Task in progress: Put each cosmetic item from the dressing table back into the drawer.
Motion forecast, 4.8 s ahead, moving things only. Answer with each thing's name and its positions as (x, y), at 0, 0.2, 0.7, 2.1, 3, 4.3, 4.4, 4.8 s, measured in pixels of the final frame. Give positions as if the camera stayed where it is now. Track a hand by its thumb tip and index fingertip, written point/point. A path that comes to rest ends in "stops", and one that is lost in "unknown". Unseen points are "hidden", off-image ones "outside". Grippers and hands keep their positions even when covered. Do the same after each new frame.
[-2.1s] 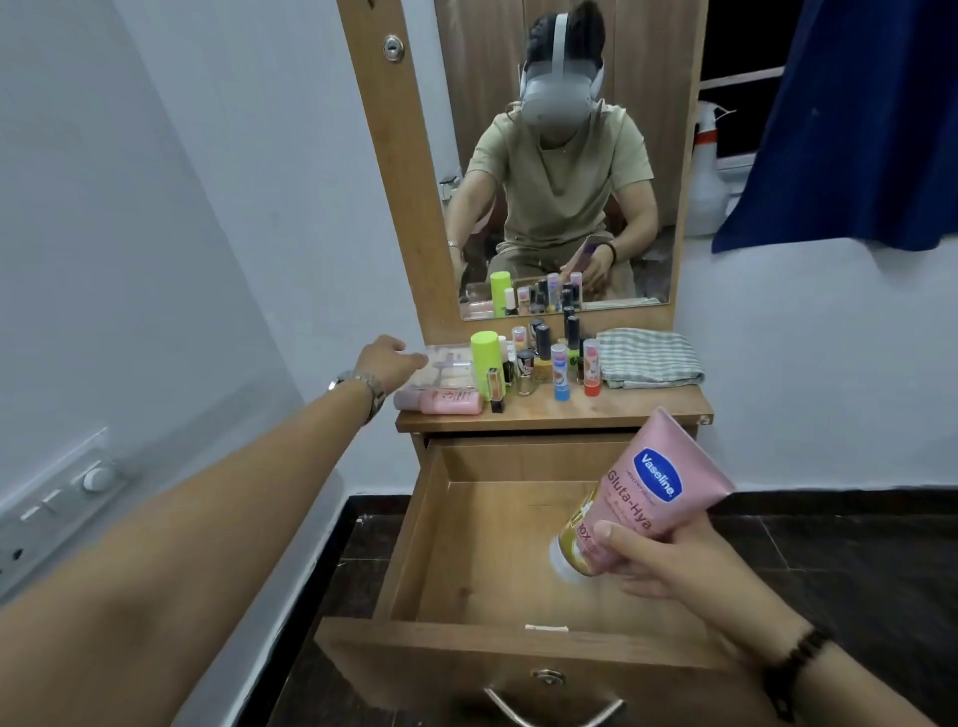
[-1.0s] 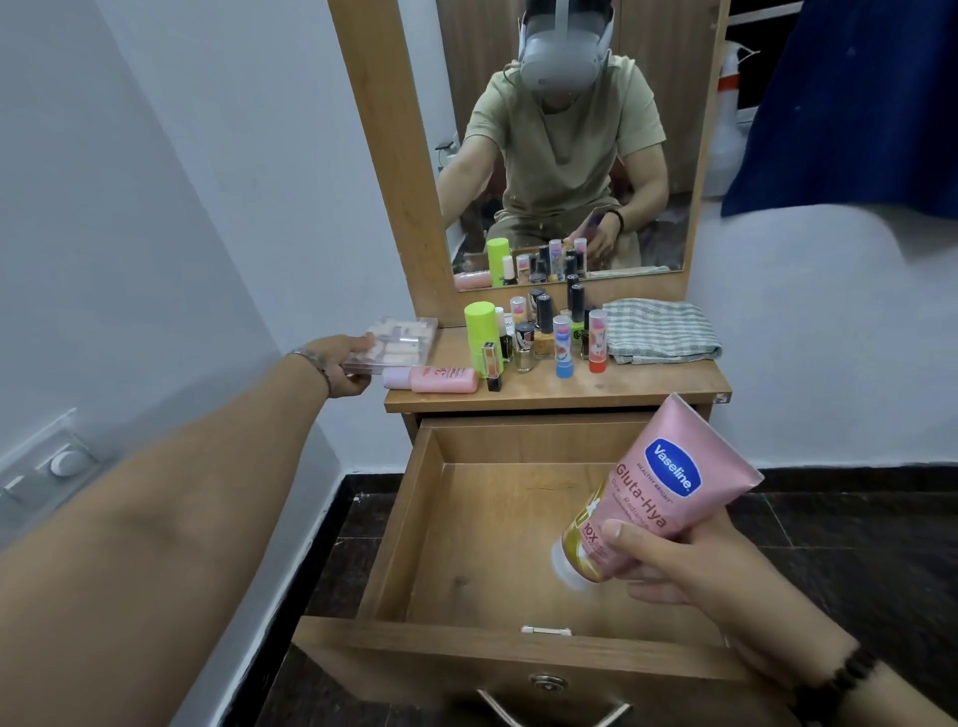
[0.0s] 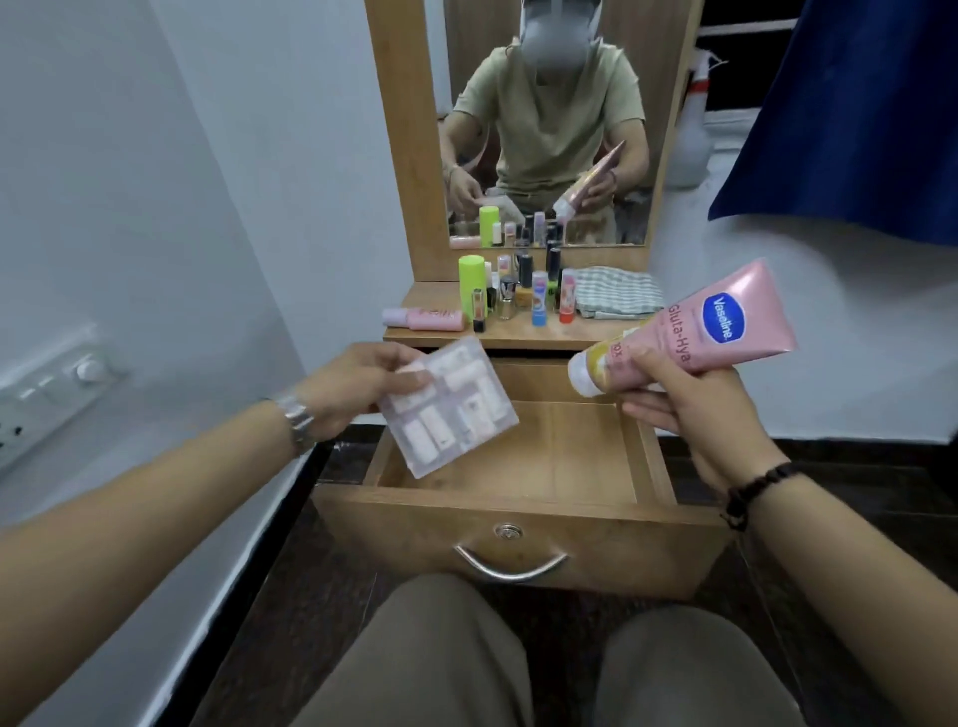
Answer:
pink Vaseline lotion tube: (689, 333) (686, 332) (641, 375) (703, 335) (481, 430) (444, 455) (443, 454) (451, 428)
clear plastic cosmetic case: (448, 406) (476, 433) (487, 440) (594, 428) (578, 424) stops
left hand: (428, 381)/(434, 372) (468, 408)/(469, 400) (494, 447)/(486, 405) (574, 455)/(578, 401) (497, 403)/(481, 418) (458, 435)/(451, 386) (459, 433)/(451, 383) (469, 403)/(465, 409)
right hand: (630, 354)/(637, 342) (621, 357)/(624, 344) (597, 402)/(605, 391) (654, 366)/(668, 345) (582, 453)/(561, 384) (574, 464)/(545, 420) stops

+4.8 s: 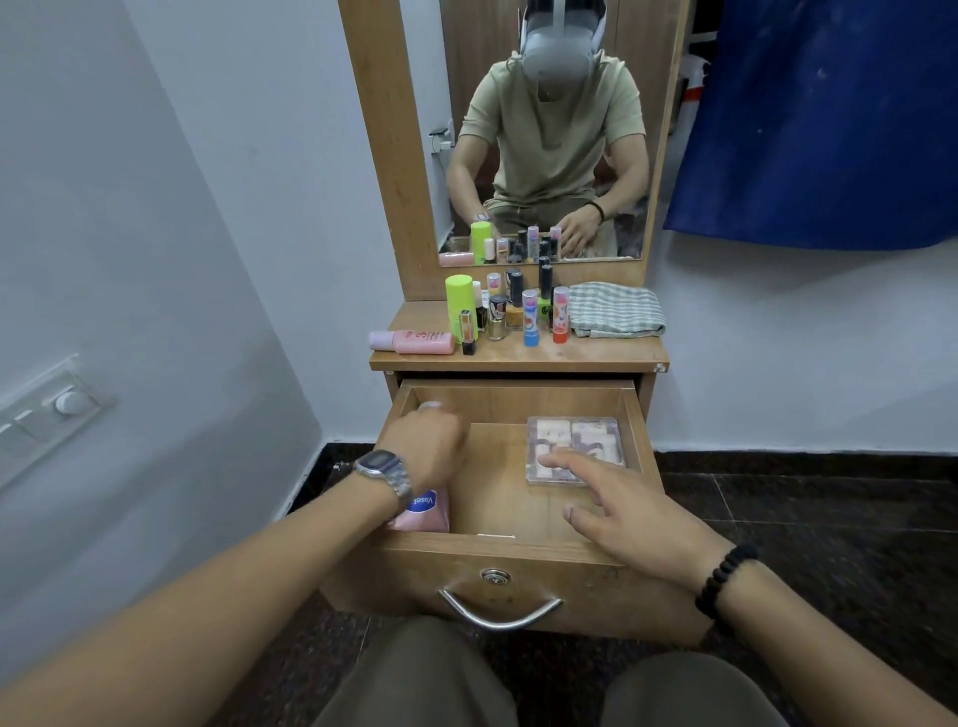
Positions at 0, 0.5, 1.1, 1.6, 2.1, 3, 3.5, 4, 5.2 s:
small pink bottle with lilac cap: (412, 342) (414, 343) (381, 342) (569, 501) (590, 497) stops
lime green bottle: (460, 304) (460, 304) (460, 304) (460, 304) (460, 304) (460, 304) (453, 306) (435, 360) (466, 410)
left hand: (458, 430)/(454, 436) (387, 346)/(395, 329) (358, 361)/(355, 340) (531, 496)/(538, 464) (558, 513)/(552, 473) (425, 283)/(465, 258) (454, 295)/(446, 273) (432, 358)/(429, 325) (462, 400)/(449, 387)
right hand: (567, 501)/(536, 453) (568, 498)/(541, 458) (576, 489)/(553, 450) (642, 430)/(633, 393) (629, 440)/(623, 400) (620, 448)/(607, 421) (619, 451)/(606, 422) (617, 452)/(603, 426) (613, 453)/(600, 429)

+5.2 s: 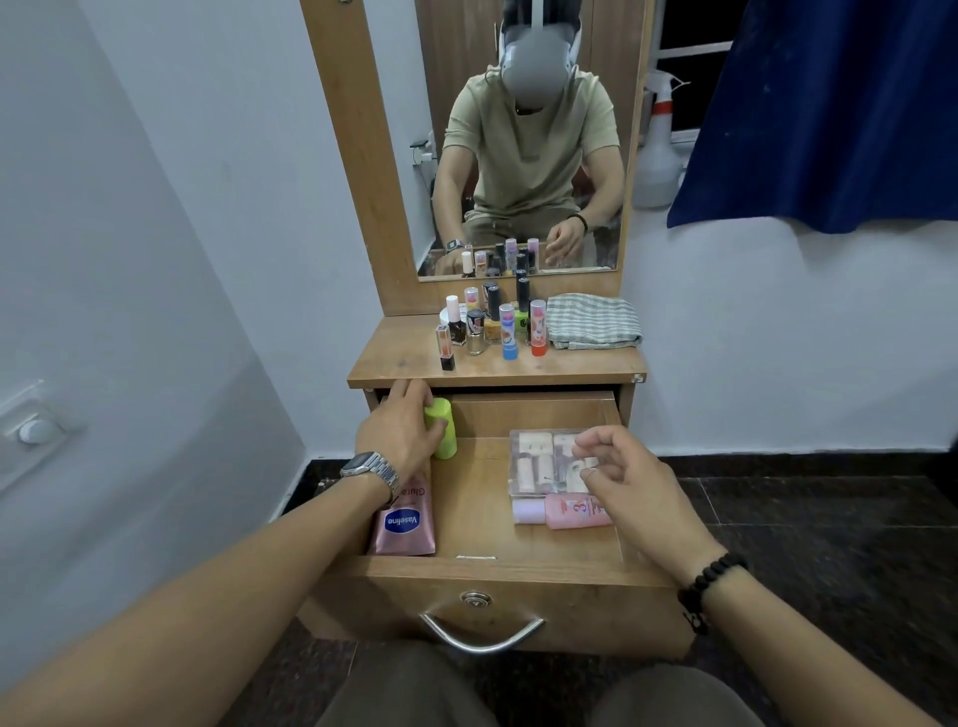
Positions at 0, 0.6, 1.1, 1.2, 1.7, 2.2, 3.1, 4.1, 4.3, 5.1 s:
lip balm with blue base: (507, 331) (507, 334) (508, 335) (503, 356) (475, 434) (469, 433) (470, 436) stops
lip balm with red base: (537, 328) (537, 328) (537, 328) (537, 328) (537, 328) (537, 328) (537, 328) (539, 340) (518, 370) (497, 437)
left hand: (442, 416)/(427, 403) (507, 314)/(514, 290) (506, 322)/(512, 311) (498, 343)/(502, 332) (469, 414)/(478, 410) (464, 411)/(465, 410) (466, 415)/(469, 416) (534, 317)/(539, 314) (520, 346)/(522, 341) (492, 413)/(498, 410)

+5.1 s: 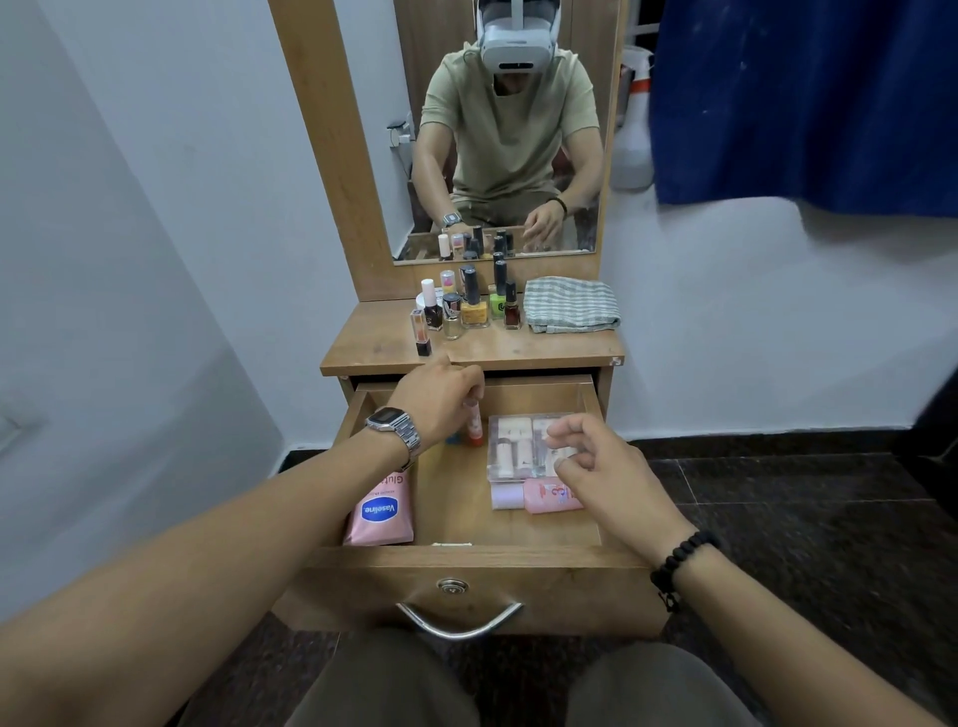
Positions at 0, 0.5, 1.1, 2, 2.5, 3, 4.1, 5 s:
slim lipstick with black base: (421, 333) (421, 333) (421, 333) (414, 415) (417, 449) stops
dark nail polish with white cap: (431, 304) (431, 304) (431, 304) (431, 304) (431, 304) (431, 304) (430, 310) (451, 434)
left hand: (469, 399)/(476, 395) (468, 396)/(475, 395) (470, 369)/(475, 366) (421, 415)/(427, 400) (417, 444)/(420, 435) (420, 429)/(423, 408) (423, 293)/(425, 289) (457, 423)/(445, 407)
right hand: (563, 458)/(549, 430) (564, 461)/(550, 431) (561, 461)/(547, 432) (562, 458)/(548, 434) (561, 460)/(547, 434) (560, 463)/(547, 439) (562, 460)/(548, 434) (447, 435)/(446, 408)

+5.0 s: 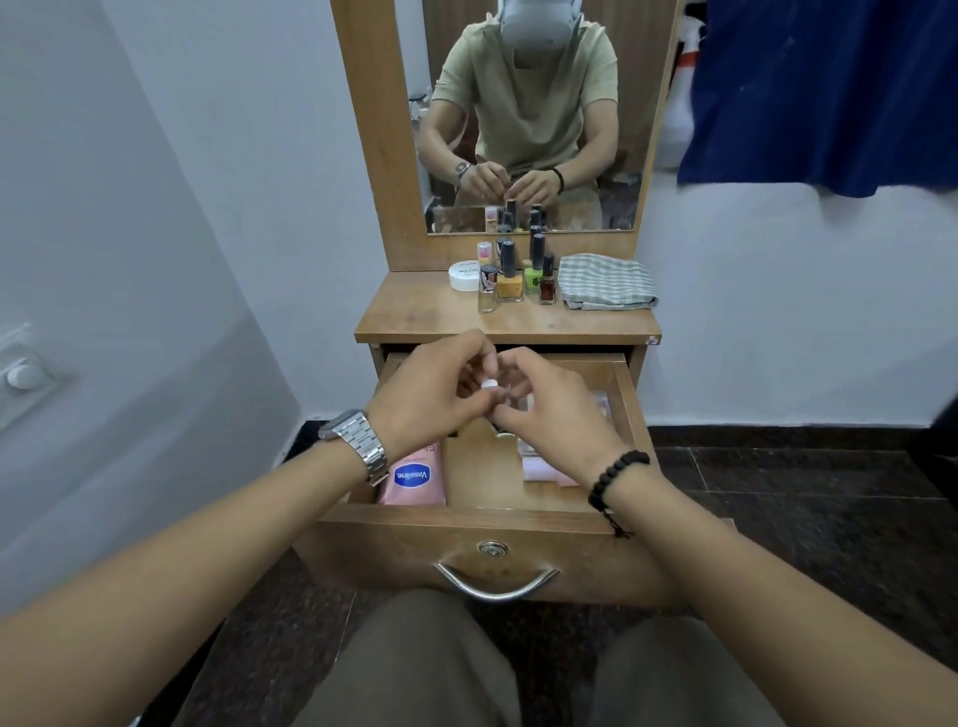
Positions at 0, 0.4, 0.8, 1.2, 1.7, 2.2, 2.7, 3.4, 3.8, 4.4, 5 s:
dark nail polish with white cap: (494, 402) (485, 410) (477, 409) stops
dark red nail polish with black cap: (548, 282) (548, 282) (548, 282) (548, 282) (548, 282) (548, 282) (549, 282) (552, 282) (527, 338) (505, 410) (505, 418)
left hand: (500, 391)/(489, 375) (424, 402)/(418, 415) (423, 436)/(417, 436) (423, 439)/(418, 437) (423, 440)/(417, 436) (423, 440)/(419, 435) (421, 443)/(419, 436) stops
right hand: (490, 403)/(488, 376) (483, 407)/(481, 397) (486, 403)/(471, 398) (496, 407)/(473, 413) (482, 403)/(458, 386) (487, 398)/(464, 379) (528, 289)/(507, 274) (565, 261)/(549, 259) (541, 311)/(533, 310) (515, 390)/(502, 393) (517, 396)/(519, 404)

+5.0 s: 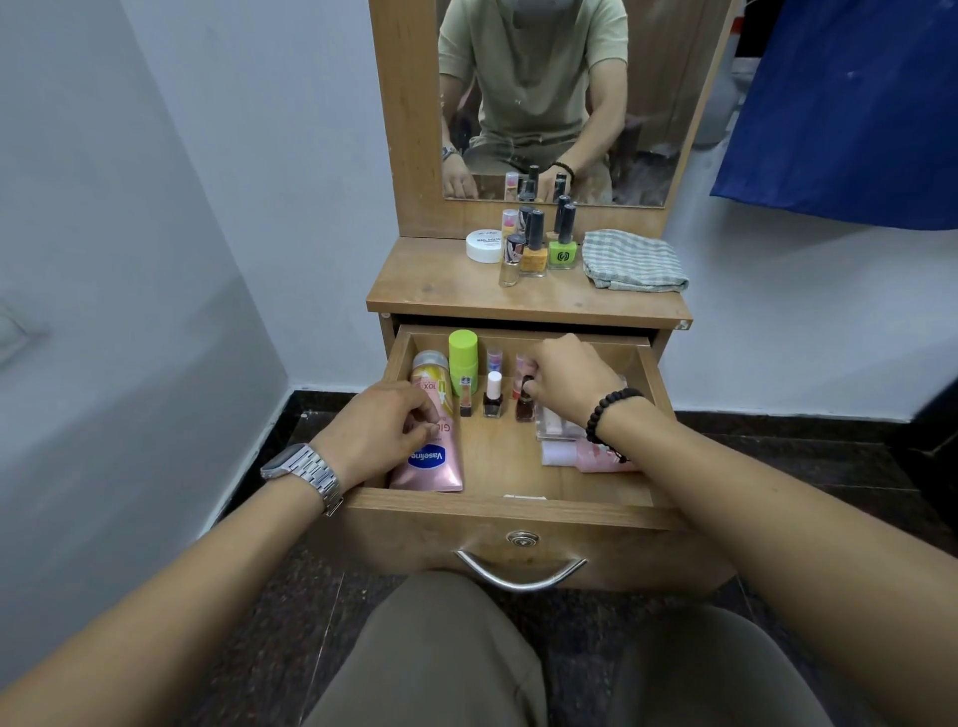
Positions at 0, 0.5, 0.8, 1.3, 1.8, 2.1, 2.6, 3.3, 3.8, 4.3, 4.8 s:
clear nail polish with patterned cap: (510, 261) (510, 261) (509, 261) (512, 281) (480, 409) (475, 419) stops
green nail polish with black cap: (563, 240) (563, 240) (563, 240) (563, 240) (563, 240) (563, 240) (563, 240) (563, 240) (563, 240) (572, 238) (605, 247)
left hand: (437, 427)/(438, 419) (437, 429)/(438, 418) (438, 427)/(437, 421) (435, 425)/(435, 421) (438, 427)/(433, 421) (434, 425)/(433, 420) (433, 426)/(432, 422) (428, 406)/(433, 409) (466, 284)/(474, 276) (537, 222)/(541, 199) (552, 212)/(555, 202)
right hand: (540, 378)/(544, 386) (534, 270)/(515, 254) (533, 247)/(500, 230) (519, 270)/(506, 265) (487, 401)/(472, 393) (487, 406)/(468, 401) (486, 407)/(465, 402) (546, 304)/(527, 291) (592, 212)/(561, 187) (573, 217)/(561, 208) (603, 221)/(592, 218)

